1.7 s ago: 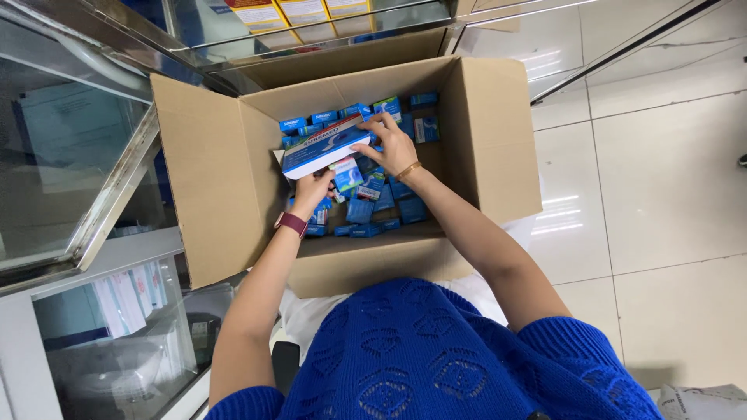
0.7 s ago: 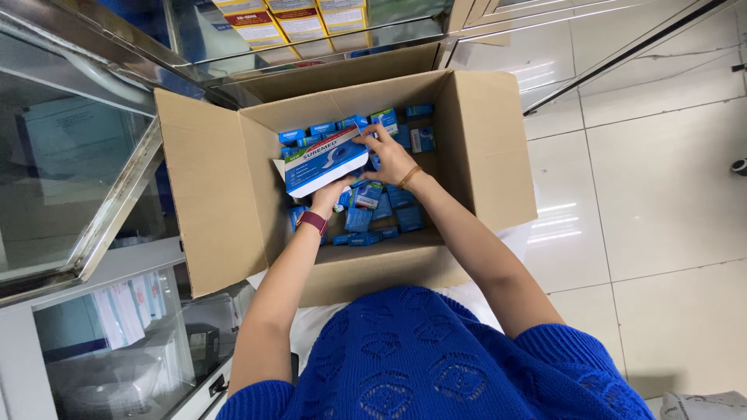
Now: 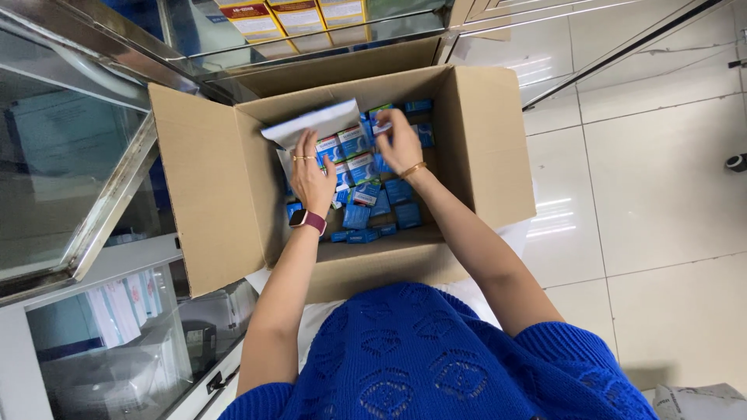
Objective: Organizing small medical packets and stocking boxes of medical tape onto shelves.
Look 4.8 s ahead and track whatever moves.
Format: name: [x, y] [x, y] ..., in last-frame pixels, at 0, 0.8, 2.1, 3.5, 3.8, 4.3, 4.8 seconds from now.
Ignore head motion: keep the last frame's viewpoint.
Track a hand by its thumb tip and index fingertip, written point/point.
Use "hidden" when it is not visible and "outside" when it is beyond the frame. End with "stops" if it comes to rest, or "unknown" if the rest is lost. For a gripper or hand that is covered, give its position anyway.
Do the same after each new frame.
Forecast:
small blue tape packet: [425, 134] [425, 134] [425, 134] [435, 191] [344, 166] [341, 179] [342, 180]
left hand: [326, 158]/[315, 132] [313, 157]/[294, 130] [307, 161]/[299, 138] [319, 160]/[299, 136] stops
right hand: [379, 134]/[379, 116] [405, 136]/[417, 115] [344, 190]/[333, 185] [424, 189]/[430, 175] [337, 186]/[338, 168] [341, 185]/[351, 157] [349, 193]/[338, 172]

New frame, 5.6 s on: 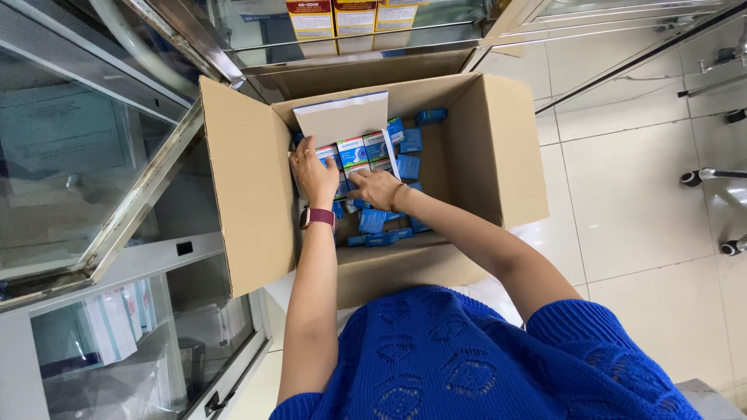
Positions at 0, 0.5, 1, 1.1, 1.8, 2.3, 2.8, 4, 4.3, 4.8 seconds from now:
small blue tape packet: [372, 220] [372, 220] [372, 220] [372, 220] [370, 222] [363, 219] [358, 162] [343, 176] [338, 185] [338, 185]
left hand: [327, 157]/[312, 136] [327, 158]/[313, 138] [326, 158]/[314, 139] [326, 158]/[313, 139] [325, 157]/[312, 139] [327, 156]/[314, 140] [326, 154]/[313, 139] [311, 142]/[313, 142] stops
right hand: [363, 196]/[349, 195] [360, 197]/[353, 192] [364, 197]/[358, 192] [364, 201]/[357, 199] [370, 223]/[357, 224] [375, 222]/[352, 214] [367, 180]/[358, 147] [342, 182]/[339, 176] [349, 199]/[348, 193] [374, 245]/[390, 232]

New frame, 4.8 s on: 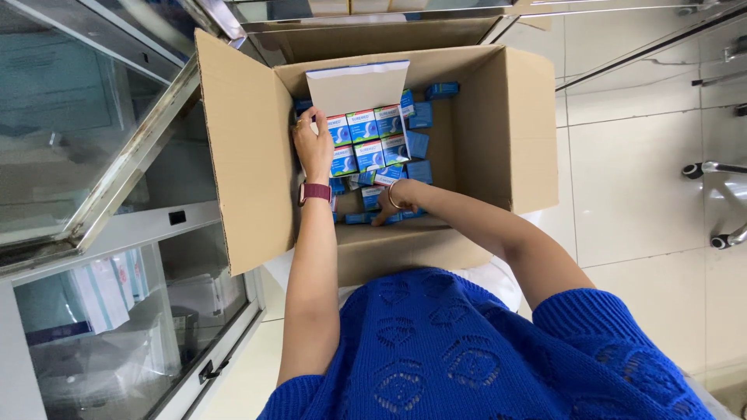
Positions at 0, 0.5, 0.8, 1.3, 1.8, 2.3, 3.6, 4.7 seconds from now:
small blue tape packet: [386, 217] [373, 191] [361, 149] [365, 150] [366, 150] [370, 149] [356, 154] hidden
left hand: [320, 112]/[317, 110] [324, 115]/[316, 108] [325, 116]/[317, 109] [326, 117]/[317, 110] [326, 116]/[318, 109] [325, 115]/[318, 109] [323, 127]/[308, 111] [363, 197]/[358, 181]
right hand: [375, 225]/[391, 213] [381, 195]/[367, 181] [366, 149]/[369, 116] [375, 156]/[357, 135] [336, 163]/[355, 128] [346, 174]/[351, 157] [381, 143]/[391, 140] [399, 116]/[402, 113]

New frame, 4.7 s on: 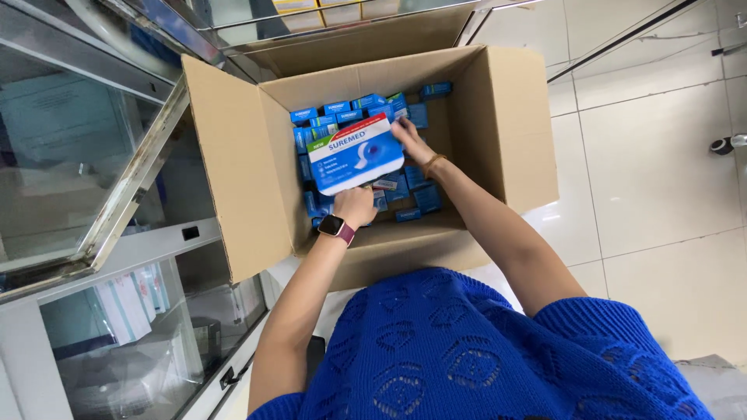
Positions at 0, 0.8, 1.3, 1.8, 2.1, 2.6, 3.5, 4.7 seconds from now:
blue Suremed tape box: [355, 154] [358, 131] [356, 132] [352, 136] stops
left hand: [370, 204]/[364, 189] [365, 195]/[358, 162] [365, 197]/[364, 165] [366, 199]/[376, 166] [370, 201]/[379, 164] [370, 198]/[384, 167] [358, 184]/[361, 166] [357, 190]/[353, 163]
right hand: [400, 122]/[405, 118] [377, 163]/[402, 103] [375, 162]/[398, 103] [378, 163]/[390, 109] [378, 162]/[389, 109] [378, 160]/[388, 111] [379, 162]/[385, 111] [373, 168]/[383, 108]

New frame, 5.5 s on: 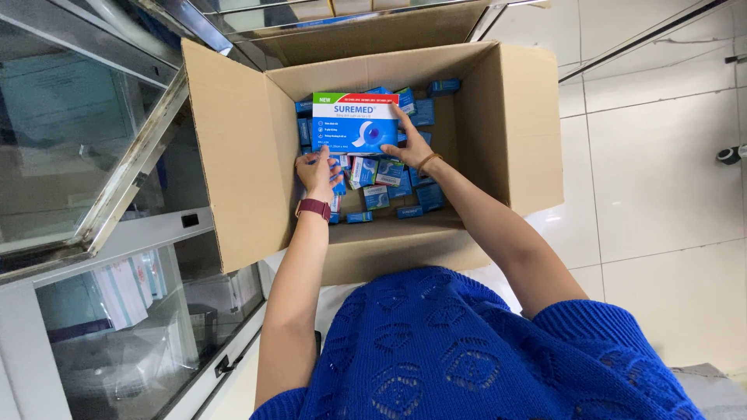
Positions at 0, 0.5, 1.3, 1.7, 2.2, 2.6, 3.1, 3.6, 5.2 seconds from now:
blue Suremed tape box: [355, 124] [361, 125] [356, 129] [355, 135] [413, 150] outside outside outside hidden
left hand: [327, 147]/[319, 155] [353, 153]/[347, 152] [357, 161]/[355, 162] [348, 159]/[342, 161] [361, 218]/[333, 200] [355, 163]/[332, 145] outside outside unknown
right hand: [381, 150]/[391, 101] [388, 145]/[406, 120] [387, 141]/[394, 135] [386, 148]/[389, 138] [474, 145]/[466, 125] outside outside outside unknown

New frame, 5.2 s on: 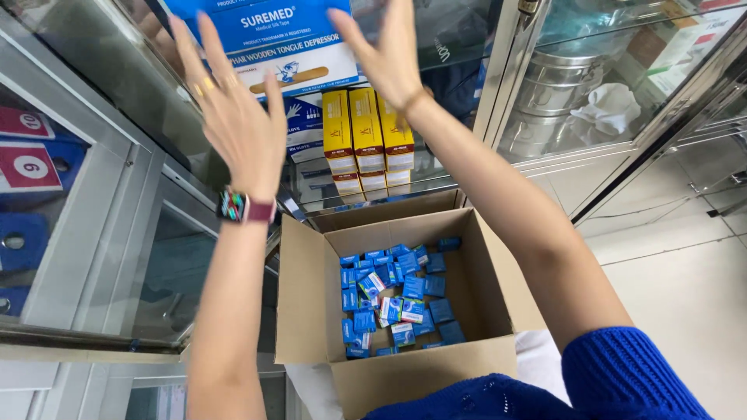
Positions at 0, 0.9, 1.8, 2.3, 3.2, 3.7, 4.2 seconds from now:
empty blue Suremed tape box: hidden [405, 68] [399, 97] [408, 285] [414, 302] [430, 315] [428, 305]
left hand: [266, 80]/[205, 35] [402, 295]/[394, 282] [400, 304]/[396, 295] [358, 280]/[371, 280] [384, 297]/[381, 298] [383, 288]/[393, 293] [389, 287]/[380, 278]

